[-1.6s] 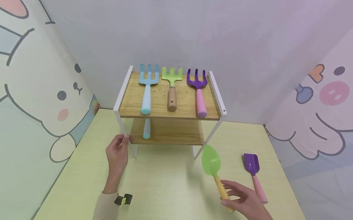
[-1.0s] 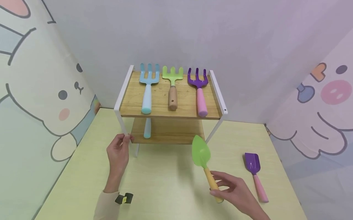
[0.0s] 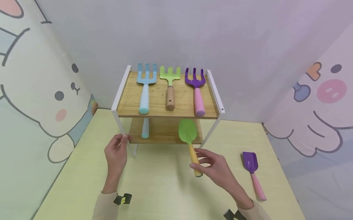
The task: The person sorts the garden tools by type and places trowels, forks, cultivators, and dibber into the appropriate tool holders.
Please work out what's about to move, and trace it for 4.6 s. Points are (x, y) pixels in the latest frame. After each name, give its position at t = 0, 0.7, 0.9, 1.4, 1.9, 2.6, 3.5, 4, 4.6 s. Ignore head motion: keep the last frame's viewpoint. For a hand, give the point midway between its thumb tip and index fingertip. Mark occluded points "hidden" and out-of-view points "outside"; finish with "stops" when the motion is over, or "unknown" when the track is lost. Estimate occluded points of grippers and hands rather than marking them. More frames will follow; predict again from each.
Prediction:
green trowel with yellow handle: (190, 145) (185, 134) (183, 132) (179, 128) (174, 125) (171, 124) stops
right hand: (193, 160) (184, 146) (182, 142) (177, 135) (173, 130) (169, 125) (167, 121) (172, 125) (177, 133)

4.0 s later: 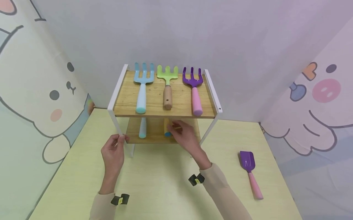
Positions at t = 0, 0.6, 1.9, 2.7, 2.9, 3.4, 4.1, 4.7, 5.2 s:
right hand: (169, 125) (175, 133) (194, 151) (213, 158) (217, 159) (227, 164) (242, 171) (252, 177) (257, 182)

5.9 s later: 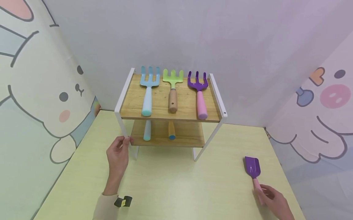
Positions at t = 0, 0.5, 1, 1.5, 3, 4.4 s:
purple shovel with pink handle: (255, 179) (254, 180) (251, 181) (247, 178) (233, 177) (209, 166)
right hand: (261, 190) (260, 191) (256, 193) (251, 192) (237, 192) (212, 181)

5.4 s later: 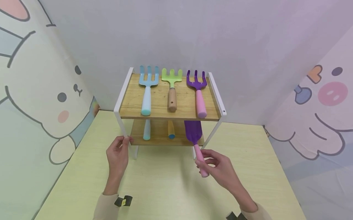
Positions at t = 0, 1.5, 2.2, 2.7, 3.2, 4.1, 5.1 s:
purple shovel with pink handle: (196, 145) (189, 129) stops
right hand: (198, 160) (185, 138) (187, 136) (190, 132) (189, 129) (186, 129) (190, 143)

